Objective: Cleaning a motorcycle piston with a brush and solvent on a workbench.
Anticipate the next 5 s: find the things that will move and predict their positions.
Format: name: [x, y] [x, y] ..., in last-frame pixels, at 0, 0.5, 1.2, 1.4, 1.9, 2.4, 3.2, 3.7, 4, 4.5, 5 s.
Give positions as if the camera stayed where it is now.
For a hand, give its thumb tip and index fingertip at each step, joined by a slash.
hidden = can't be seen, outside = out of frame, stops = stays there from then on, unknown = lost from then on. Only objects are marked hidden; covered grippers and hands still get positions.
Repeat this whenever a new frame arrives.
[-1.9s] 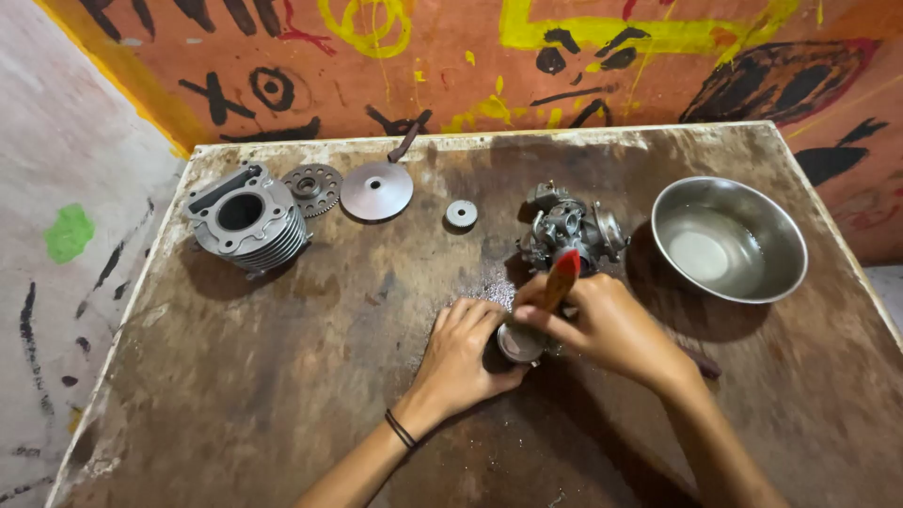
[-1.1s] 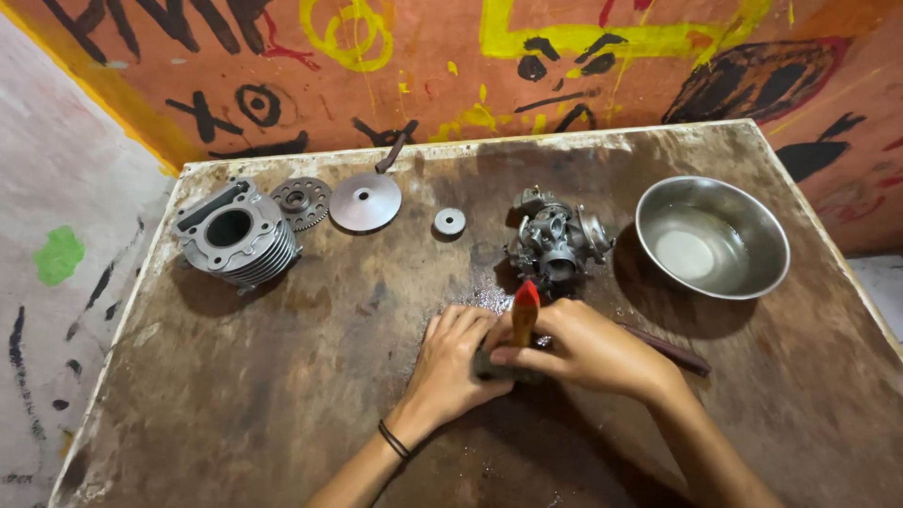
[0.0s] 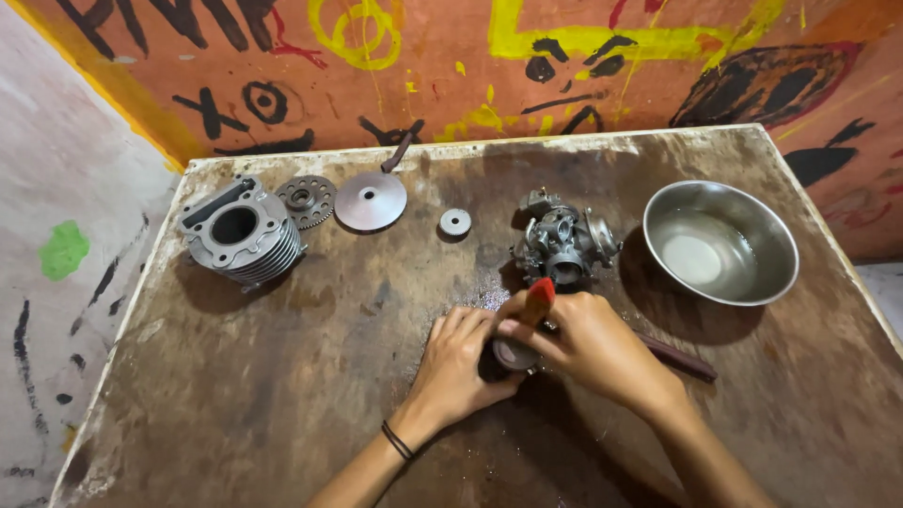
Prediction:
wooden paintbrush with red tip: [532, 316] [537, 321] [524, 320] [533, 318] [537, 303] [546, 317] [549, 321] [543, 318] [530, 316] [525, 315] [544, 306]
left hand: [512, 383]/[500, 322] [511, 385]/[502, 329] [511, 384]/[505, 322] [513, 384]/[504, 323] [514, 382]/[504, 320] [514, 386]/[503, 329] [514, 387]/[507, 330] [505, 379]/[499, 304] [503, 378]/[503, 305] [507, 378]/[500, 302] [505, 374]/[502, 311]
right hand: [505, 331]/[507, 317] [506, 350]/[505, 340] [498, 342]/[505, 328] [505, 339]/[505, 322] [511, 319]/[512, 304] [519, 336]/[516, 325] [521, 342]/[518, 328] [513, 338]/[517, 329] [502, 343]/[502, 323] [504, 330]/[506, 313] [513, 332]/[516, 318]

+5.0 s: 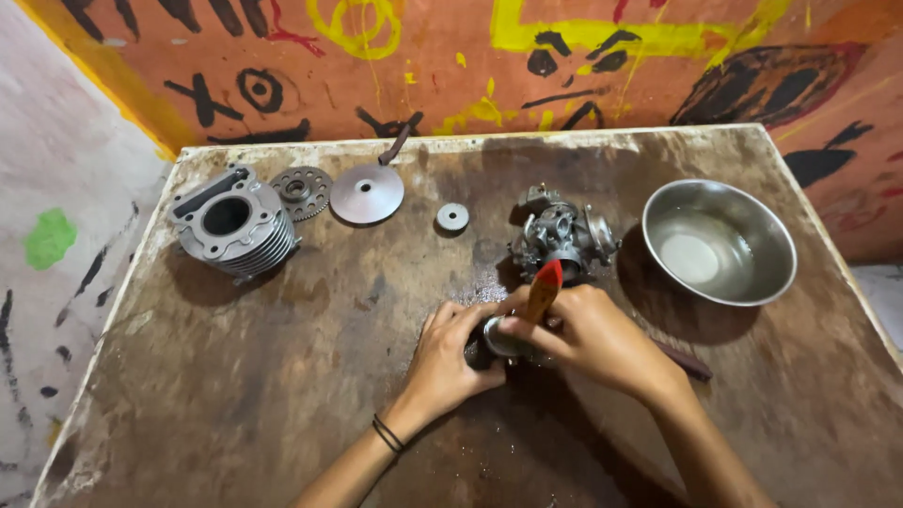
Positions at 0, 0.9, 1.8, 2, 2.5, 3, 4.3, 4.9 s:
wooden paintbrush with red tip: [538, 303] [534, 305] [526, 313] [522, 321] [535, 304] [534, 318] stops
right hand: [507, 329]/[509, 316] [505, 332]/[502, 315] [497, 338]/[499, 317] [493, 342]/[495, 325] [506, 324]/[509, 307] [509, 354]/[505, 340] [512, 327]/[523, 319] [505, 331]/[508, 318]

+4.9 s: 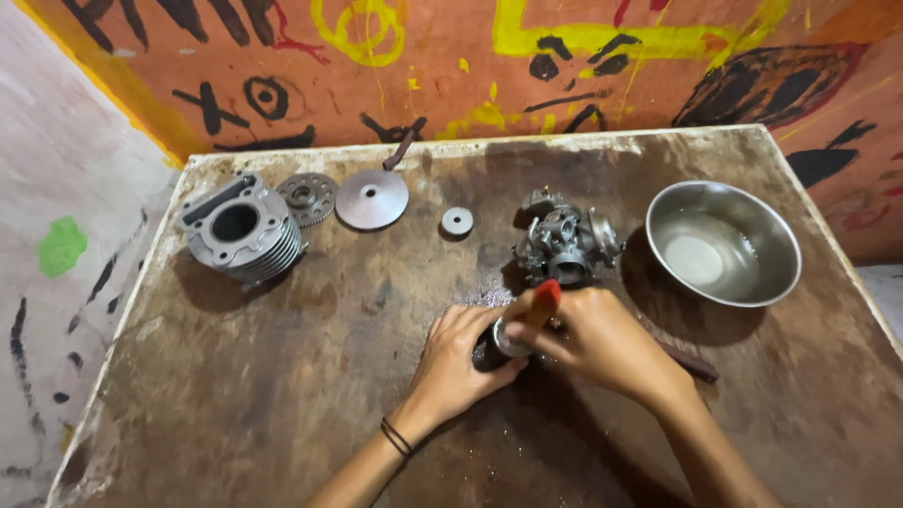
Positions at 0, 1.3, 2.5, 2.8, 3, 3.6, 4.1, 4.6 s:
wooden paintbrush with red tip: [535, 317] [538, 309] [528, 309] [535, 302] [534, 316] [749, 219] [764, 209] [755, 220]
right hand: [512, 332]/[515, 319] [508, 326]/[511, 312] [503, 325]/[509, 310] [509, 319]/[513, 304] [507, 352]/[507, 338] [707, 221]/[705, 208] [727, 202]/[725, 196] [728, 225]/[743, 220]

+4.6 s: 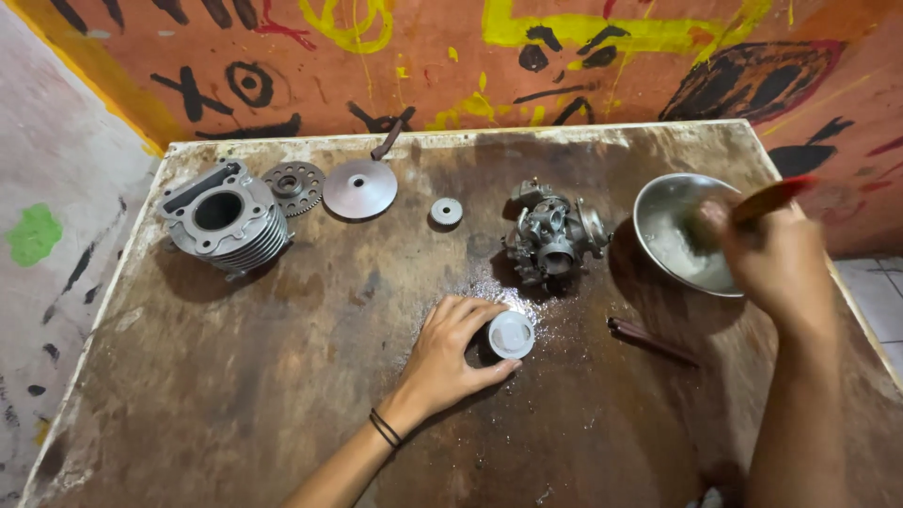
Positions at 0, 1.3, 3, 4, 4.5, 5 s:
wooden paintbrush with red tip: [741, 213] [509, 312] [525, 316] [540, 284] [530, 280] [528, 280]
small metal piston: [509, 336] hidden hidden [508, 320] [498, 318] [506, 315]
left hand: [514, 369]/[501, 311] [435, 345]/[425, 283] unknown
right hand: [715, 217]/[729, 212] [489, 336]/[495, 313] [498, 340]/[496, 318] [510, 307]/[509, 289] [508, 310]/[511, 287] [508, 303]/[513, 282]

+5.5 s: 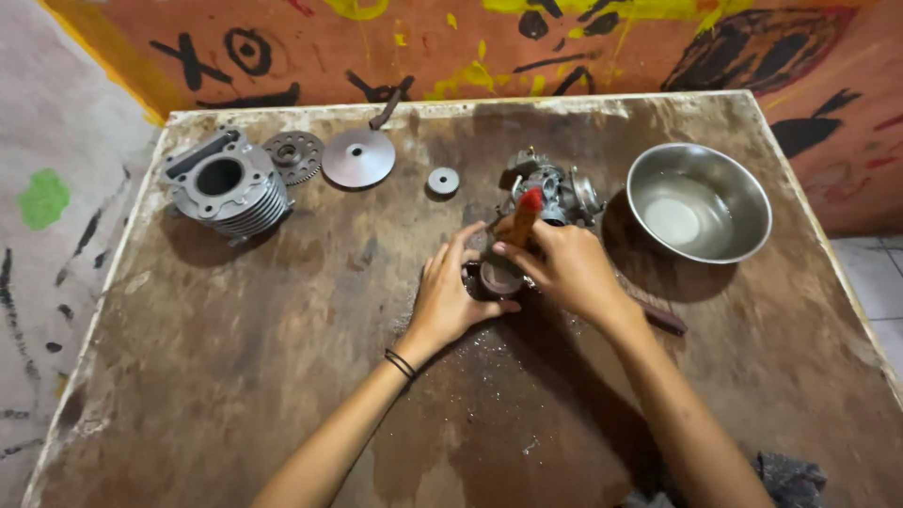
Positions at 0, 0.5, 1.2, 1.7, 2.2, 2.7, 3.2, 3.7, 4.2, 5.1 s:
wooden paintbrush with red tip: [519, 233] [517, 243] [518, 240] [530, 237] [525, 238] [536, 248] [605, 200] [582, 227] [527, 244] [539, 257]
left hand: [515, 308]/[478, 222] [510, 308]/[475, 218] [512, 309]/[482, 222] [503, 310]/[485, 226] [490, 306]/[487, 225] [488, 300]/[486, 227] [488, 301]/[488, 230] [512, 307]/[492, 264] [512, 303]/[495, 252] [501, 313]/[482, 258]
right hand: [499, 256]/[503, 236] [499, 275]/[499, 255] [503, 262]/[503, 243] [511, 259]/[507, 239] [503, 265]/[500, 244] [519, 286]/[512, 269] [559, 227]/[557, 210] [558, 252]/[556, 236] [510, 268]/[503, 241] [502, 260]/[504, 253]

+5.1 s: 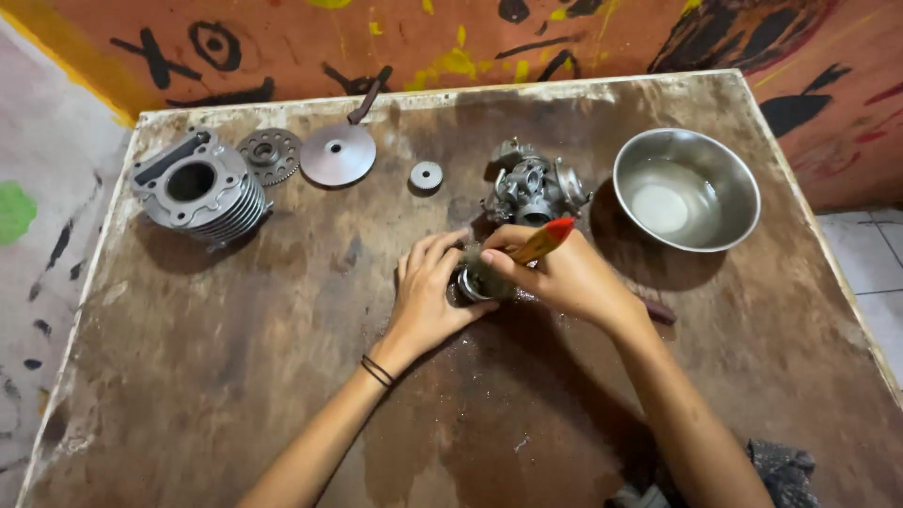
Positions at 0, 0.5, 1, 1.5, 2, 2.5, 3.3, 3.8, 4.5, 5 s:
wooden paintbrush with red tip: [525, 254] [511, 274] [509, 274] [519, 270] [511, 276] [515, 263] [519, 262] [508, 266] [497, 279] [507, 272]
small metal piston: [474, 284] [465, 287] [473, 285] [466, 282] [462, 280] [468, 277] [472, 273] [466, 273] [454, 282] [455, 282]
left hand: [488, 309]/[468, 254] [491, 311]/[473, 267] [491, 304]/[458, 265] [487, 298]/[457, 262] [486, 298]/[452, 263] [484, 298]/[452, 267] [485, 297]/[452, 264] [487, 297]/[455, 257] [481, 297]/[462, 261] [484, 298]/[453, 261]
right hand: [486, 259]/[489, 251] [479, 282]/[475, 272] [471, 273]/[474, 263] [483, 274]/[477, 255] [477, 278]/[470, 268] [479, 264]/[477, 254] [472, 257]/[467, 243] [465, 261]/[462, 249] [463, 273]/[459, 258] [467, 269]/[462, 255]

